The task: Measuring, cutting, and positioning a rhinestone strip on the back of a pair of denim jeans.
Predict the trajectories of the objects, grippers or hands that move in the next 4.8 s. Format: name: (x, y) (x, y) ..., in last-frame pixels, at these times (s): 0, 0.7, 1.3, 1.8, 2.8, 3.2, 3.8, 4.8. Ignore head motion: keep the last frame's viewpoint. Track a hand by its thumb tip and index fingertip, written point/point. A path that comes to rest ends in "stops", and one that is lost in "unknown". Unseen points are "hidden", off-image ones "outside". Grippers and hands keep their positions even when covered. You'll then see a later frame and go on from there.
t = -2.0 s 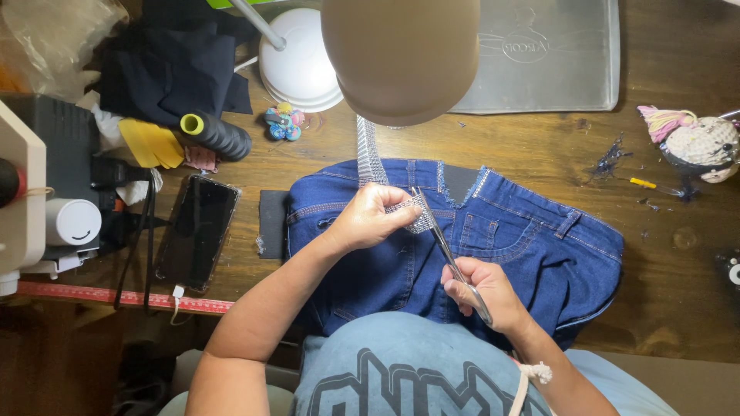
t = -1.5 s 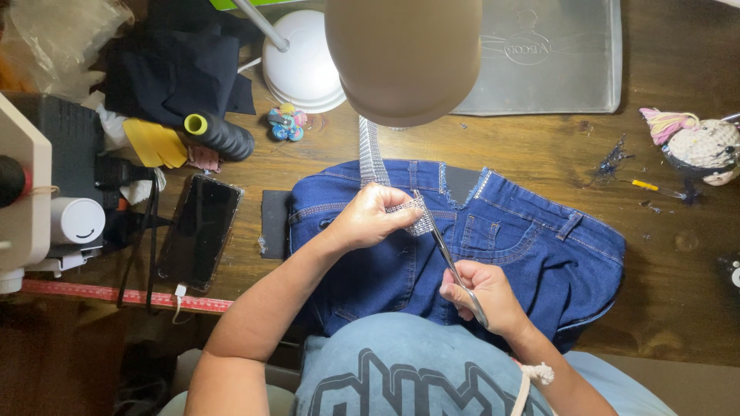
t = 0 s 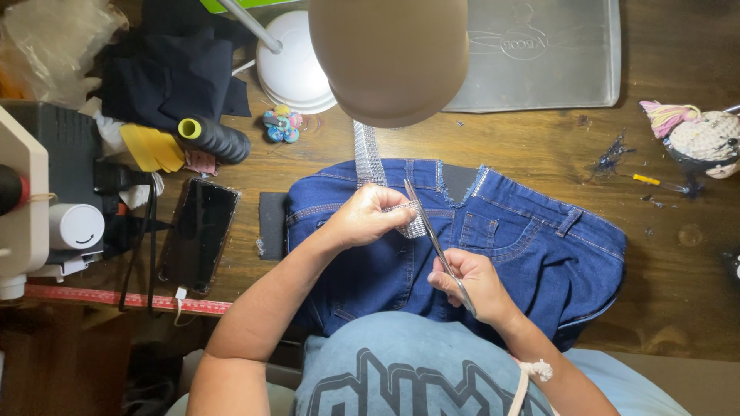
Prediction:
metal scissors: (442, 254) (452, 263) (447, 259) (445, 258) (493, 274) (520, 280) (537, 279) (537, 279)
wide silver rhinestone mesh ribbon: (370, 169) (364, 163) (365, 163) (366, 163) (349, 165) (376, 181) stops
short narrow rhinestone strip: hidden hidden hidden hidden (417, 199) (438, 208) (469, 221) (459, 207)
left hand: (409, 215)/(412, 221) (410, 211)/(397, 196) (416, 210)/(399, 198) (416, 212)/(398, 199) (387, 207)/(377, 204) (422, 188)/(424, 193) (462, 230)/(458, 221) (450, 216)/(456, 209)
right hand: (428, 277)/(435, 279) (445, 286)/(446, 286) (437, 279)/(440, 281) (435, 287)/(443, 289) (493, 316)/(505, 289) (543, 318)/(535, 273) (469, 224)/(467, 222) (463, 214)/(470, 208)

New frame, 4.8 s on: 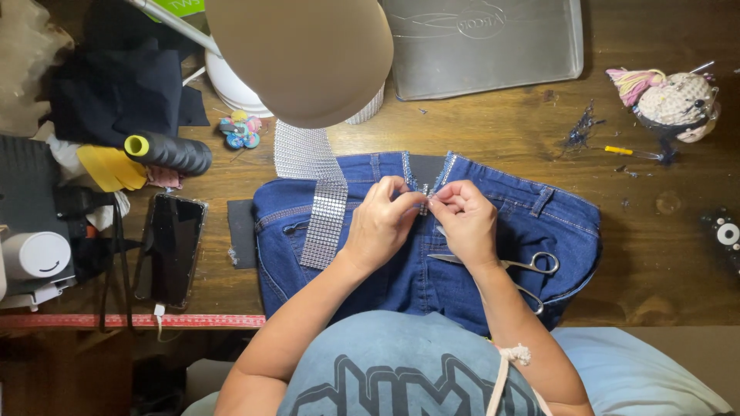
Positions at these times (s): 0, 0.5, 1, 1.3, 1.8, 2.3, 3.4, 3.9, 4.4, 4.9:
short narrow rhinestone strip: (424, 198) (422, 197) (424, 201) (421, 200) (420, 194) (423, 200) (408, 192) (408, 192) (409, 193) (414, 197)
left hand: (415, 207)/(419, 200) (421, 209)/(418, 196) (417, 212)/(422, 195) (414, 209)/(413, 189) (419, 206)/(404, 183) (418, 202)/(420, 195) (414, 216)/(413, 197) (410, 215)/(416, 203) stops
right hand: (433, 203)/(439, 197) (432, 204)/(437, 198) (433, 201)/(436, 196) (430, 202)/(441, 200) (432, 204)/(450, 207) (432, 197)/(438, 192) (425, 199)/(426, 191) (423, 200)/(425, 183) (419, 199)/(420, 196) (432, 200)/(434, 200)

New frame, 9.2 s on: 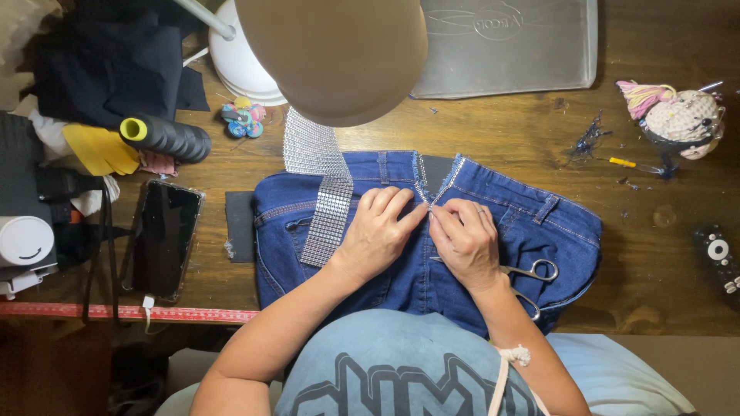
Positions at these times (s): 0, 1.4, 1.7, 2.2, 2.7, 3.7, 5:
left hand: (414, 216)/(426, 206) (413, 225)/(430, 207) (414, 226)/(431, 208) (415, 224)/(430, 206) (417, 224)/(432, 208) (413, 233)/(430, 210) (418, 231)/(422, 221)
right hand: (435, 213)/(434, 210) (436, 210)/(432, 208) (435, 210)/(431, 207) (435, 212)/(433, 208) (447, 206)/(443, 197) (422, 160)/(423, 161) (432, 153)/(431, 147)

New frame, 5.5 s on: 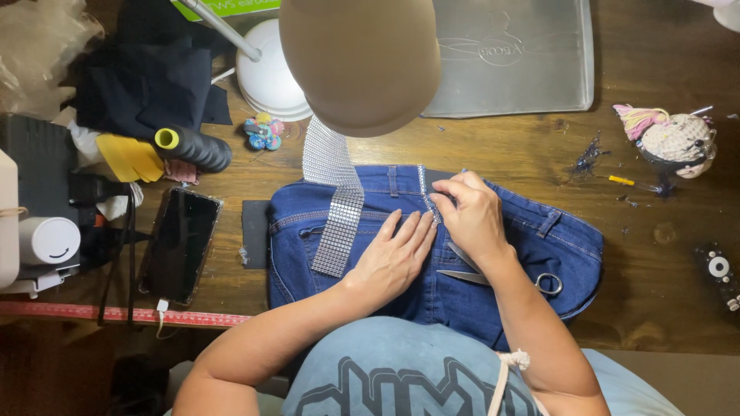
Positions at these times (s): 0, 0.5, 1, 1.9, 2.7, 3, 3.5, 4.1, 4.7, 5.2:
metal scissors: (478, 276) (478, 276) (478, 276) (478, 276) (478, 276) (478, 276) (478, 276) (478, 276) (478, 276) (506, 280)
short narrow rhinestone strip: (435, 214) (436, 215) (437, 210) (443, 213) (440, 216) (438, 216) (428, 222) (451, 251) (458, 249) (463, 251)
left hand: (417, 255)/(436, 226) (428, 240)/(435, 220) (432, 242)/(438, 222) (431, 237)/(444, 221) (432, 244)/(431, 226) (432, 241)/(427, 227) (429, 233)/(435, 234) (435, 256)/(432, 262) (450, 249)/(451, 247) (454, 248)/(454, 253)
right hand: (435, 195)/(435, 185) (455, 216)/(452, 207) (443, 202)/(442, 204) (452, 205)/(461, 206) (444, 226)/(448, 210) (447, 225)/(447, 209) (445, 235)/(438, 231) (446, 260)/(438, 243) (467, 244)/(469, 235) (511, 294)/(515, 275)

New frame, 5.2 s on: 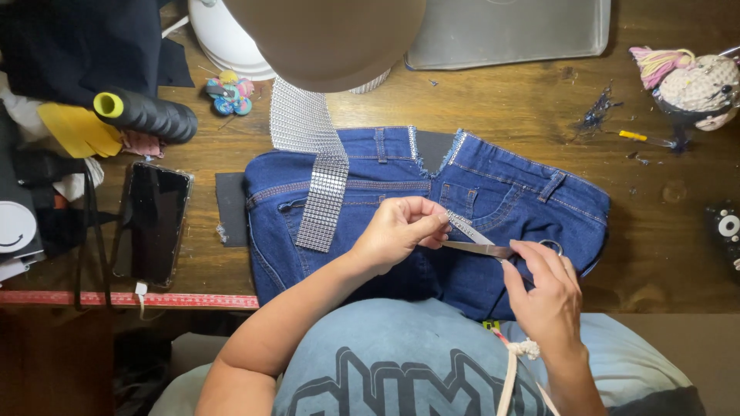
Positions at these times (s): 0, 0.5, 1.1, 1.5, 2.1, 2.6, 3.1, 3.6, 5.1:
metal scissors: (502, 251) (501, 266) (516, 278) (503, 267) (495, 258) (492, 258) (490, 254) stops
short narrow rhinestone strip: (456, 220) (460, 224) (468, 227) (473, 235) stops
left hand: (445, 217)/(446, 222) (447, 218)/(446, 223) (455, 218)/(450, 228) (463, 227)/(461, 232) stops
right hand: (507, 263)/(512, 244) (534, 289)/(515, 260) (554, 313)/(500, 291) (511, 301)/(484, 272) (483, 286)/(475, 261) (485, 286)/(481, 266) (482, 281)/(478, 265) (485, 282)/(478, 271) (484, 281)/(483, 275)

